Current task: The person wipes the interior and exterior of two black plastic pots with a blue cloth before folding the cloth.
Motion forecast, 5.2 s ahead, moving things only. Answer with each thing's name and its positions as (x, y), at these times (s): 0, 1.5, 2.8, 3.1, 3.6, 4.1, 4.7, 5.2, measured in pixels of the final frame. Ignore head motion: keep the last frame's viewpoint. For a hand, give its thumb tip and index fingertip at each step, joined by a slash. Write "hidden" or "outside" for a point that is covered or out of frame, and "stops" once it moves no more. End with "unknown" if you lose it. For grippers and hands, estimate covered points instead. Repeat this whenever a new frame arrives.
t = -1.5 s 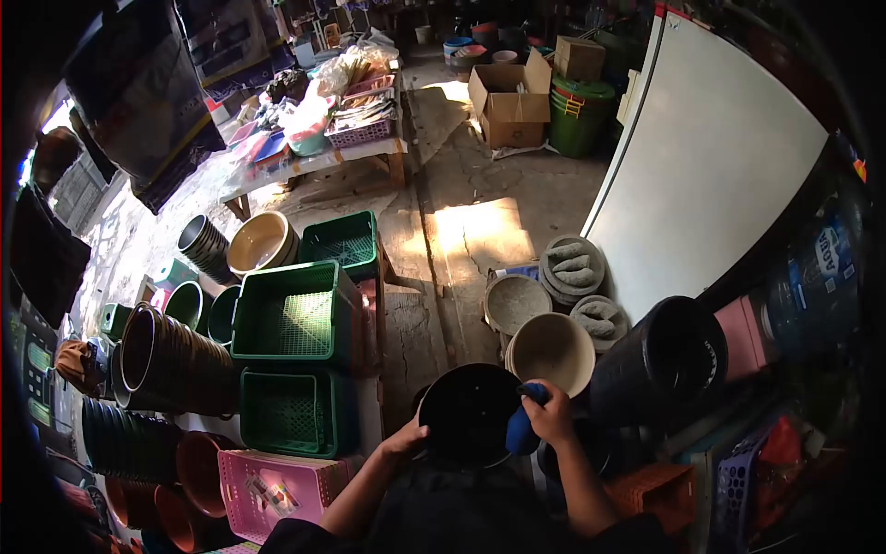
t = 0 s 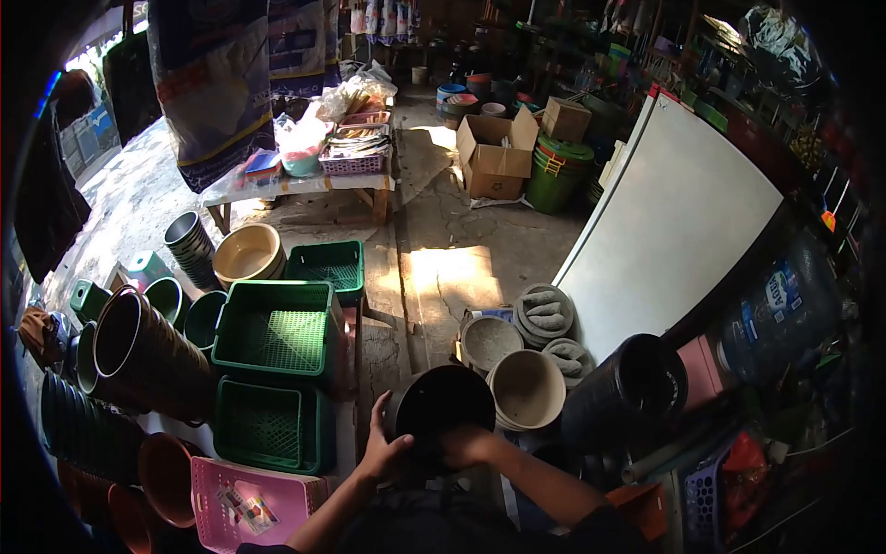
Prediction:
blue cloth: hidden (454, 449) (504, 373) (468, 389) (447, 387) (485, 350) (443, 337) (473, 357)
black ribbed plastic pot: (440, 420) (470, 414) (447, 401) (435, 392) (442, 418) (417, 325) (449, 378) (437, 367)
left hand: (412, 442)/(390, 391) (433, 427)/(419, 389) (442, 467)/(455, 443) (429, 397)/(429, 399) (421, 398)/(443, 409) (349, 339)/(386, 318) (426, 378)/(429, 381) (418, 361)/(429, 364)
right hand: (438, 459)/(436, 449) (466, 474)/(459, 466) (499, 393)/(497, 385) (474, 423)/(481, 390) (449, 400)/(448, 363) (465, 353)/(450, 332) (450, 363)/(441, 329) (448, 392)/(469, 349)

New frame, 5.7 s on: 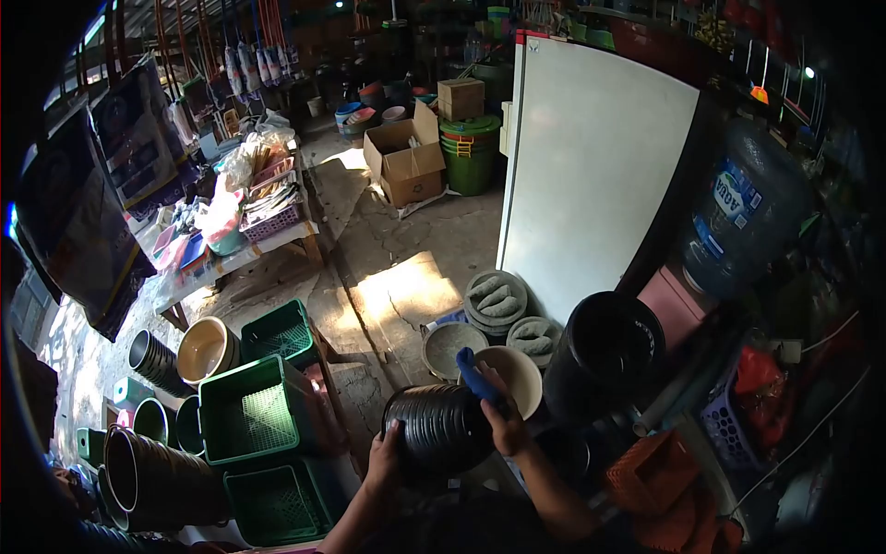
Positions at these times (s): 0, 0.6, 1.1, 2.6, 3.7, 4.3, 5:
blue cloth: (479, 379) (518, 463) (506, 463) (580, 480) (434, 458) (440, 468) (449, 462)
black ribbed plastic pot: (438, 431) (437, 410) (453, 442) (552, 461) (564, 457) stops
black ribbed plastic pot: hidden hidden (405, 469) (405, 469) (428, 480) stops
left hand: (393, 423)/(407, 426) (421, 417)/(425, 420) (479, 488)/(481, 476) (531, 451)/(530, 434) (396, 484)/(387, 479) (399, 481)/(391, 481) (394, 475)/(374, 470)
right hand: (484, 404)/(485, 371) (527, 446)/(521, 428) (497, 446)/(497, 422) (574, 483)/(594, 461) (433, 462)/(438, 451) (434, 459)/(439, 452) (436, 452)/(441, 443)

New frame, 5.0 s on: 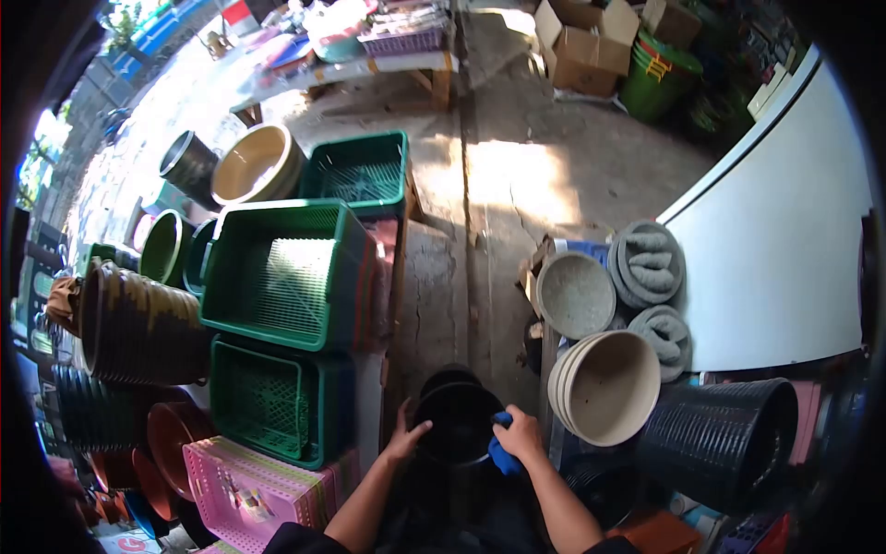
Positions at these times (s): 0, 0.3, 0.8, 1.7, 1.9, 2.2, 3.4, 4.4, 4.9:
blue cloth: (504, 447) (536, 488) (549, 514) hidden hidden hidden (683, 500) (509, 542) (464, 536)
black ribbed plastic pot: (458, 422) (468, 432) (454, 399) (458, 395) (468, 387) (462, 399) (440, 393) (448, 398) (471, 434)
left hand: (429, 425)/(406, 401) (406, 487)/(411, 436) (368, 503)/(406, 460) outside/(350, 463) (383, 550)/(356, 450) (368, 546)/(344, 444) (312, 525)/(382, 474) outside/(449, 536) outside/(418, 532)
right hand: (497, 427)/(508, 416) (520, 467)/(532, 445) (548, 493)/(551, 479) (457, 513)/(457, 489) (426, 501)/(426, 478) (480, 526)/(488, 508) (684, 531)/(673, 478) outside/(528, 530) outside/(447, 526)

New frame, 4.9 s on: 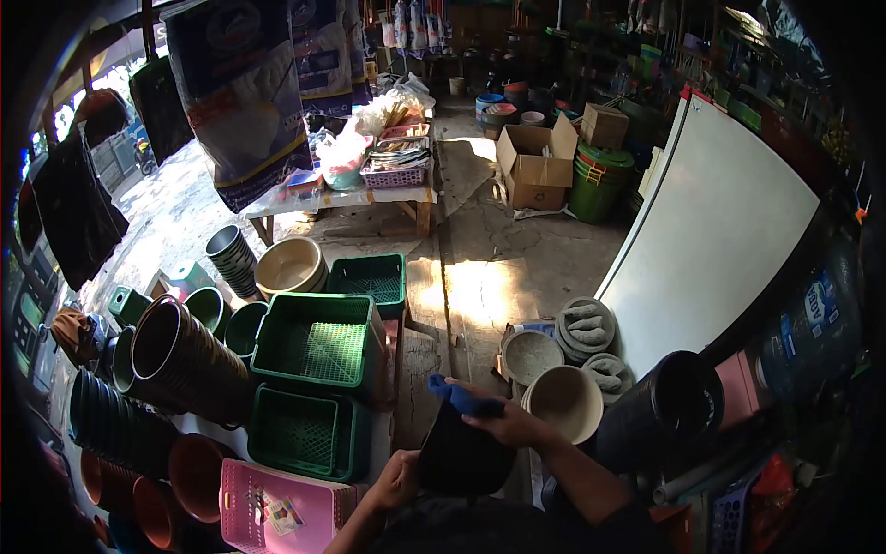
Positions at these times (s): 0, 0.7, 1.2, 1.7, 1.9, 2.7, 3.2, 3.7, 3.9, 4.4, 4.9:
blue cloth: (464, 397) (466, 432) (433, 384) (480, 380) (454, 380) (511, 407) (516, 460) (538, 517) (568, 531) (606, 528) (599, 519)
black ribbed plastic pot: (464, 449) (423, 375) (451, 423) (431, 392) (448, 401) (456, 405) (488, 415) (530, 472) (560, 491) (591, 497) (582, 492)
left hand: (408, 459)/(437, 461) (358, 403)/(405, 376) (410, 421)/(432, 424) (391, 398)/(412, 390) (414, 404)/(425, 401) (407, 391)/(426, 390) (493, 446)/(489, 432) (504, 511)/(527, 496) (533, 473)/(538, 451) (573, 482)/(576, 473) (565, 479)/(569, 466)
right hand: (463, 432)/(455, 396) (449, 440)/(458, 412) (443, 403)/(424, 376) (461, 401)/(485, 360) (456, 406)/(444, 366) (517, 442)/(504, 404) (515, 442)/(538, 416) (548, 500)/(572, 490) (572, 522)/(596, 513) (595, 527)/(628, 513) (590, 519)/(617, 507)

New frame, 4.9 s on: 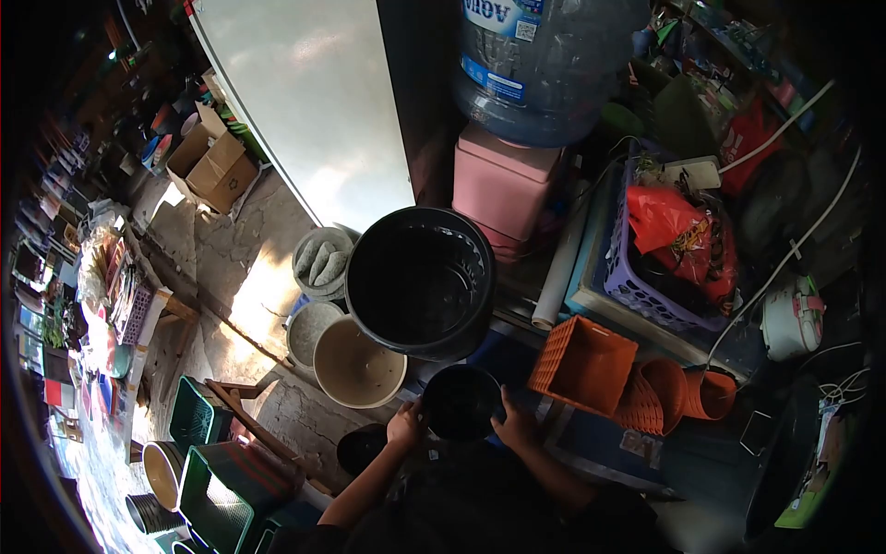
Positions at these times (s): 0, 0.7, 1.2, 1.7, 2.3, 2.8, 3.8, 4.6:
blue cloth: (500, 411) (438, 454) (390, 471) (385, 453) (378, 451) (357, 469) (264, 486) hidden
black ribbed plastic pot: (363, 450) (363, 450) (363, 450) (368, 454) (365, 456) (339, 476) (290, 473) (284, 472)
left hand: (428, 415)/(421, 399) (372, 445)/(362, 437) (354, 493)/(346, 490) (357, 475)/(351, 474) (355, 474)/(344, 476) (312, 506)/(306, 490) (277, 528)/(259, 500) (265, 526)/(243, 489)
right hand: (491, 419)/(504, 386) (429, 451)/(430, 420) (372, 467)/(374, 453) (372, 444)/(377, 435) (366, 440)/(369, 432) (344, 457)/(350, 450) (278, 497)/(267, 482) (306, 503)/(309, 495)

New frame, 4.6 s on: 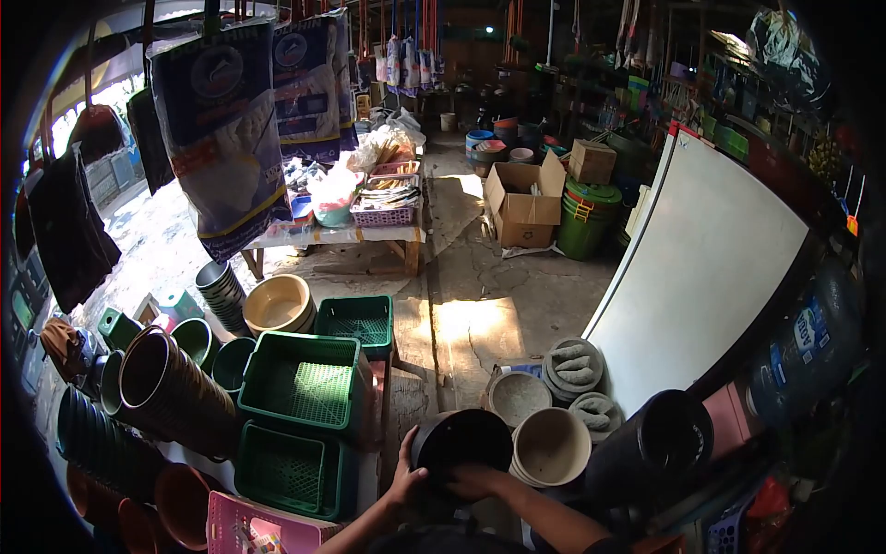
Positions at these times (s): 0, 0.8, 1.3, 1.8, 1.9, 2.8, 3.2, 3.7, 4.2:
blue cloth: hidden hidden (449, 480) (543, 382) (518, 411) (485, 443) (441, 469) (473, 423) (493, 441)
black ribbed plastic pot: (462, 456) (483, 443) (478, 441) (461, 449) (458, 447) (453, 449) (455, 464) (455, 480) (438, 439)
left hand: (425, 472)/(418, 429) (447, 456)/(438, 414) (437, 448)/(435, 410) (404, 438)/(442, 433) (401, 439)/(442, 433) (451, 473)/(449, 478) (393, 455)/(429, 463) (395, 457)/(419, 465) (376, 433)/(423, 430)
right hand: (446, 487)/(446, 483) (448, 466)/(439, 455) (451, 489)/(447, 473) (524, 417)/(531, 375) (516, 429)/(518, 401) (492, 462)/(496, 431) (424, 512)/(417, 469) (483, 427)/(467, 433) (477, 460)/(481, 432)

